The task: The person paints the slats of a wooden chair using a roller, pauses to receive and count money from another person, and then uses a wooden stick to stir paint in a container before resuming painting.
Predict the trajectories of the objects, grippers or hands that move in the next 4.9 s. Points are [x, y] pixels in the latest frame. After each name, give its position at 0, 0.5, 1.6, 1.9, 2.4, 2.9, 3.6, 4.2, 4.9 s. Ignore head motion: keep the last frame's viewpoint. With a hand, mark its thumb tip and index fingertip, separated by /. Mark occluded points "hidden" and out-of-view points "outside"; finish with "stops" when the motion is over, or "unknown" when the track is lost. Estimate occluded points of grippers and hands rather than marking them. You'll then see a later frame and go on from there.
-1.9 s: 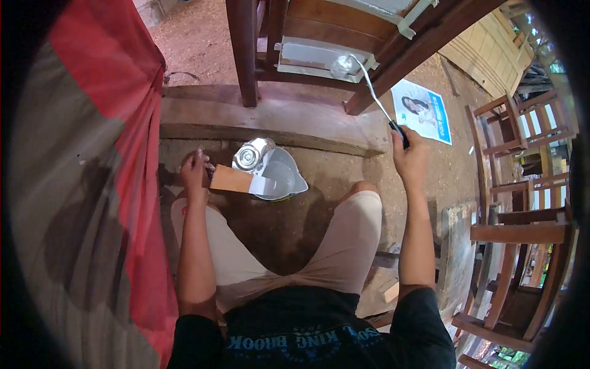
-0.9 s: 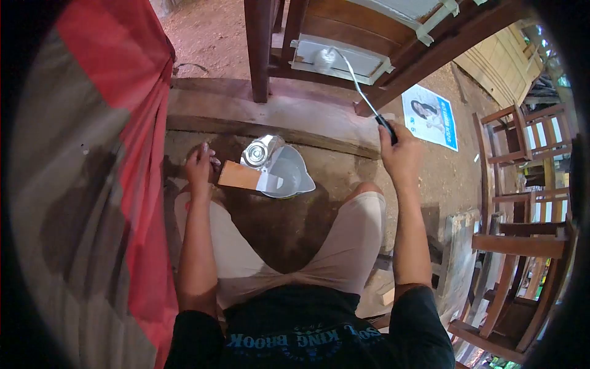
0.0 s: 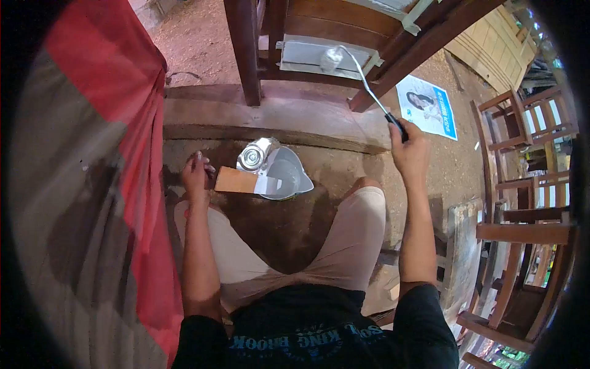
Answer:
small paint roller with black handle: [367, 89] [351, 86] [383, 93] [359, 87] [383, 110] [394, 114] outside outside outside
left hand: [197, 152]/[204, 156] [203, 151]/[208, 157] [201, 151]/[207, 158] [202, 151]/[208, 158] [204, 148]/[214, 159] [217, 148]/[228, 158] [208, 151]/[219, 161] [209, 152]/[217, 161] [213, 152]/[218, 160]
right hand: [393, 126]/[398, 122] [378, 122]/[383, 118] [404, 134]/[408, 131] [387, 127]/[391, 123] [395, 164]/[396, 157] [377, 177]/[390, 159] [423, 73]/[450, 48] [419, 53]/[442, 32] [422, 47]/[446, 28]

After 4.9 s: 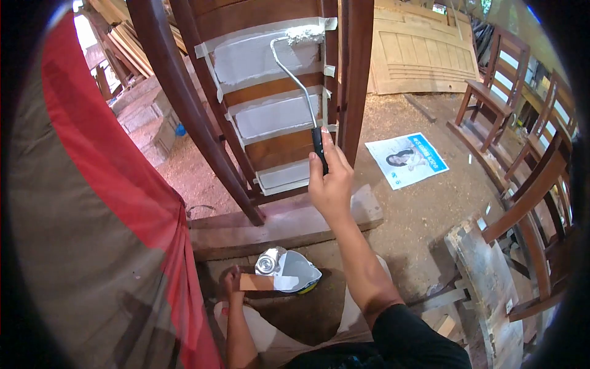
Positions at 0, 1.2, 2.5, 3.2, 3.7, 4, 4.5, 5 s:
small paint roller with black handle: [306, 94] [303, 95] [267, 98] [261, 98] [267, 113] [273, 125] [261, 16] [234, 8]
right hand: [316, 157]/[324, 131] [313, 158]/[321, 131] [277, 163]/[281, 136] [273, 158]/[278, 134] [279, 168]/[283, 145] [283, 181]/[287, 161] [274, 99]/[279, 63] [251, 74]/[255, 44]

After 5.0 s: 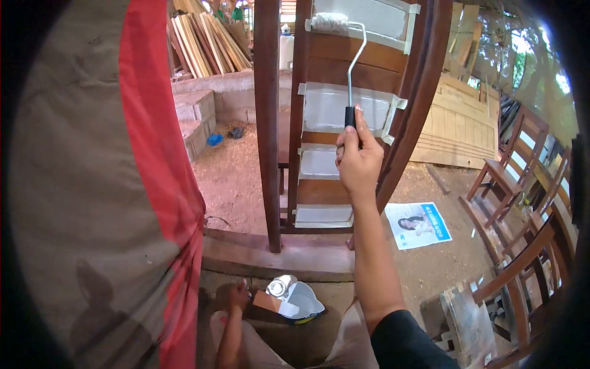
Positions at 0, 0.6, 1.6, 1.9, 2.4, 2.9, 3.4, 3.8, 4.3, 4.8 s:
small paint roller with black handle: [350, 72] [347, 69] [412, 77] [401, 63] [400, 54] [395, 64] [389, 81] [399, 152] [355, 270] [363, 279]
left hand: [245, 280]/[248, 291] [244, 280]/[247, 290] [244, 281]/[246, 289] [248, 281]/[247, 290] [250, 282]/[247, 291] [251, 281]/[249, 291] [251, 283]/[247, 290] [250, 284]/[245, 290] [257, 283]/[264, 293] [242, 300]/[251, 293]
right hand: [348, 130]/[355, 107] [345, 124]/[351, 103] [391, 131]/[406, 110] [399, 129]/[414, 101] [399, 106]/[408, 85] [388, 116]/[399, 97] [382, 134]/[393, 114] [382, 201]/[395, 183] [352, 303]/[352, 301] [367, 308]/[362, 311]

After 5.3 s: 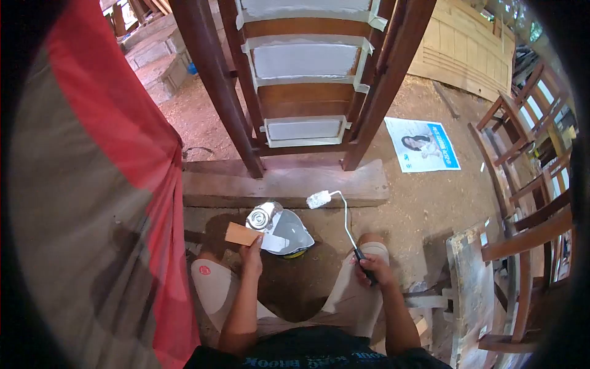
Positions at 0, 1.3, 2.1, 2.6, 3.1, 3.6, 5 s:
small paint roller with black handle: [347, 228] [453, 270] hidden hidden hidden hidden hidden
green and yellow paint container: [289, 233] [320, 262] outside hidden hidden hidden outside
clear plastic cup: [262, 217] [303, 193] hidden hidden hidden hidden hidden
left hand: [260, 238]/[256, 232] [286, 232]/[273, 222] unknown
right hand: [363, 261]/[354, 263] [428, 330]/[417, 329] unknown

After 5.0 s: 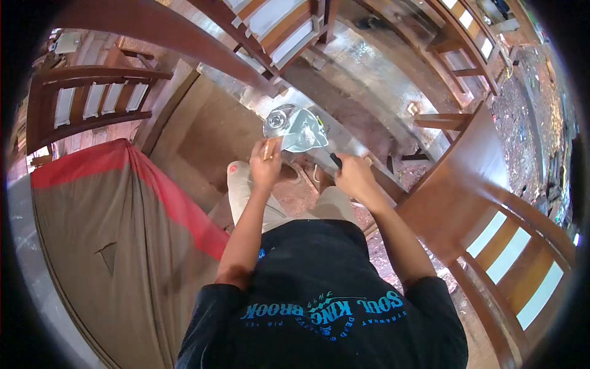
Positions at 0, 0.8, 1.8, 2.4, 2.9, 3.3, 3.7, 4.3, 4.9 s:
small paint roller with black handle: [325, 150] hidden [312, 142] [314, 141] [318, 144] [317, 141] [316, 150] [311, 142] [314, 142]
flat wooden stirring stick: [278, 145] [276, 146] [284, 145] [283, 142] [284, 145] [291, 150] [289, 148] [289, 147] [287, 152]
left hand: [279, 144]/[271, 140] [281, 144]/[278, 139] [288, 146]/[286, 139] [287, 144]/[287, 137] [290, 147]/[291, 138] [294, 153]/[292, 144] [292, 152]/[289, 141] stops
right hand: [340, 170]/[339, 158] [308, 130]/[311, 128] [320, 150]/[321, 143] [325, 158]/[326, 148] [325, 161]/[325, 150] [323, 153]/[322, 144] [325, 162]/[324, 151] [320, 155]/[321, 146] [321, 154]/[321, 146]

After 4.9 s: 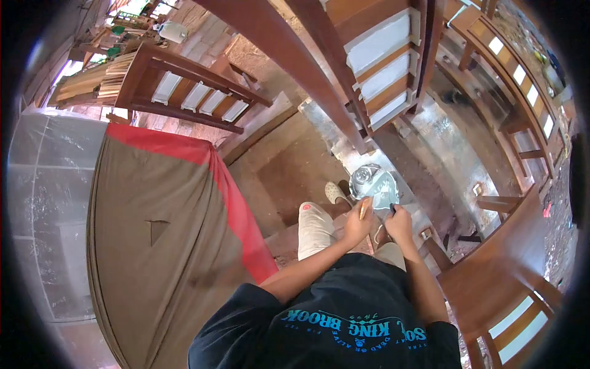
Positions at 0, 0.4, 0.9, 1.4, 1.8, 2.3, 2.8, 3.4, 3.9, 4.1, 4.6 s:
flat wooden stirring stick: [367, 204] [366, 199] [367, 201] [370, 201] [372, 196] [375, 193] [370, 197] [365, 200] [361, 200] stops
left hand: [371, 206]/[368, 198] [368, 203]/[365, 197] [369, 207]/[368, 198] [374, 203]/[376, 195] [375, 200]/[379, 192] [377, 198]/[378, 191] [374, 202]/[375, 193] [369, 204]/[368, 197] [361, 203]/[359, 196] [356, 201]/[354, 196] [356, 202]/[348, 193]
right hand: [392, 213]/[394, 207] [389, 218]/[391, 210] [393, 213]/[394, 206] [392, 216]/[394, 208] [395, 219]/[396, 211] [394, 219]/[394, 211] [398, 221]/[400, 213] [394, 216]/[395, 210] [392, 217]/[393, 209] [392, 219]/[394, 211] [389, 230]/[392, 220]

